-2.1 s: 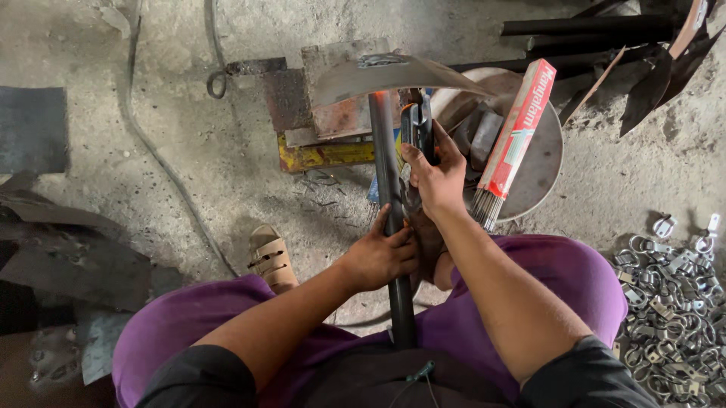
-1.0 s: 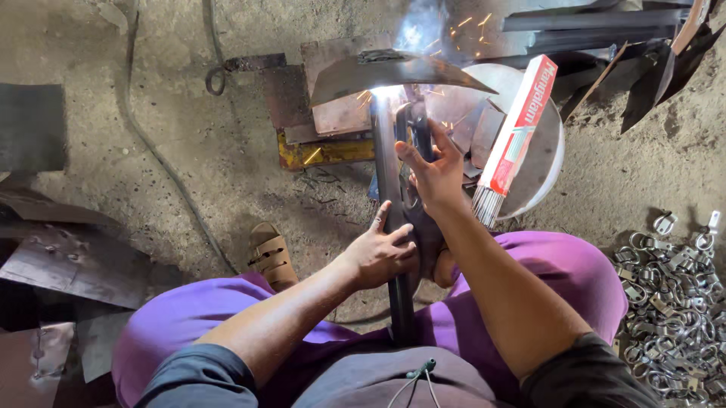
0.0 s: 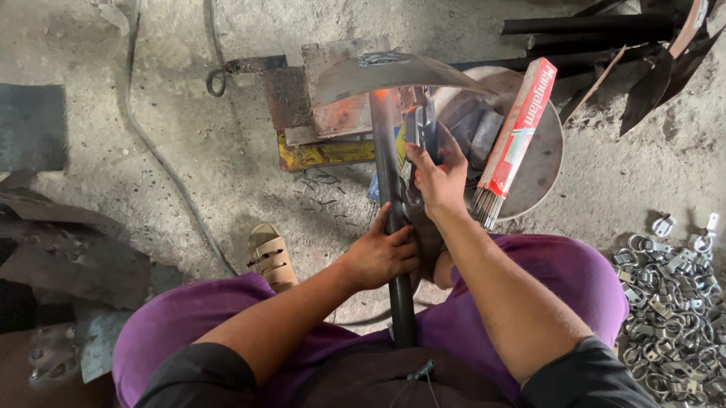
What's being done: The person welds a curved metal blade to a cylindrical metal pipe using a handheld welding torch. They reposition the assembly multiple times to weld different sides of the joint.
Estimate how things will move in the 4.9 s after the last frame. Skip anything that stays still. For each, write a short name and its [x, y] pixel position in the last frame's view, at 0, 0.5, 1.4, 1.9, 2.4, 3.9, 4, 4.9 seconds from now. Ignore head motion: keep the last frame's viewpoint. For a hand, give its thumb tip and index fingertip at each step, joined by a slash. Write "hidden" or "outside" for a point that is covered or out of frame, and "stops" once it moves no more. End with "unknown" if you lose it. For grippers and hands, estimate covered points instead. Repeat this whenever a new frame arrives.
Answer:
metal pipe with curved blade: [386, 159] [390, 159] [391, 163] [389, 165] [388, 165] [384, 163] [383, 160] [377, 145]
black welding electrode holder: [423, 131] [416, 137] [385, 127] [384, 130] [385, 131] [373, 132] [383, 126] [419, 110]
left hand: [405, 267]/[409, 265] [411, 266]/[412, 266] [413, 262]/[412, 263] [411, 265]/[406, 263] [411, 263]/[405, 263] [407, 262]/[412, 263] [406, 259]/[413, 260] [388, 267]/[394, 264]
right hand: [409, 147]/[425, 122] [404, 162]/[424, 127] [392, 153]/[392, 126] [390, 155]/[391, 128] [391, 156]/[391, 130] [389, 156]/[388, 129] [400, 148]/[400, 120] [424, 133]/[432, 118]

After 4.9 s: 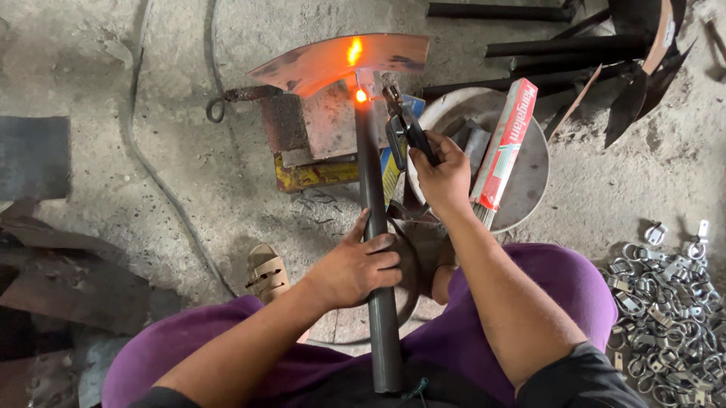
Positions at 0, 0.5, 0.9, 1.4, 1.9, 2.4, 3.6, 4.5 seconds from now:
metal pipe with curved blade: [370, 164] [371, 163] [373, 165] [372, 165] [372, 164] [372, 164] [371, 161] [358, 136]
black welding electrode holder: [410, 130] [407, 129] [407, 129] [406, 130] [404, 129] [409, 126] [453, 145] [499, 159]
left hand: [384, 282]/[390, 279] [392, 286]/[395, 284] [388, 285]/[402, 281] [393, 285]/[397, 283] [391, 286]/[397, 284] [393, 286]/[397, 284] [399, 261]/[409, 264] [392, 221]/[406, 218]
right hand: [415, 151]/[422, 137] [411, 148]/[418, 135] [414, 147]/[422, 132] [412, 150]/[420, 134] [410, 151]/[416, 134] [416, 149]/[423, 134] [461, 167]/[467, 152] [504, 178]/[506, 166]

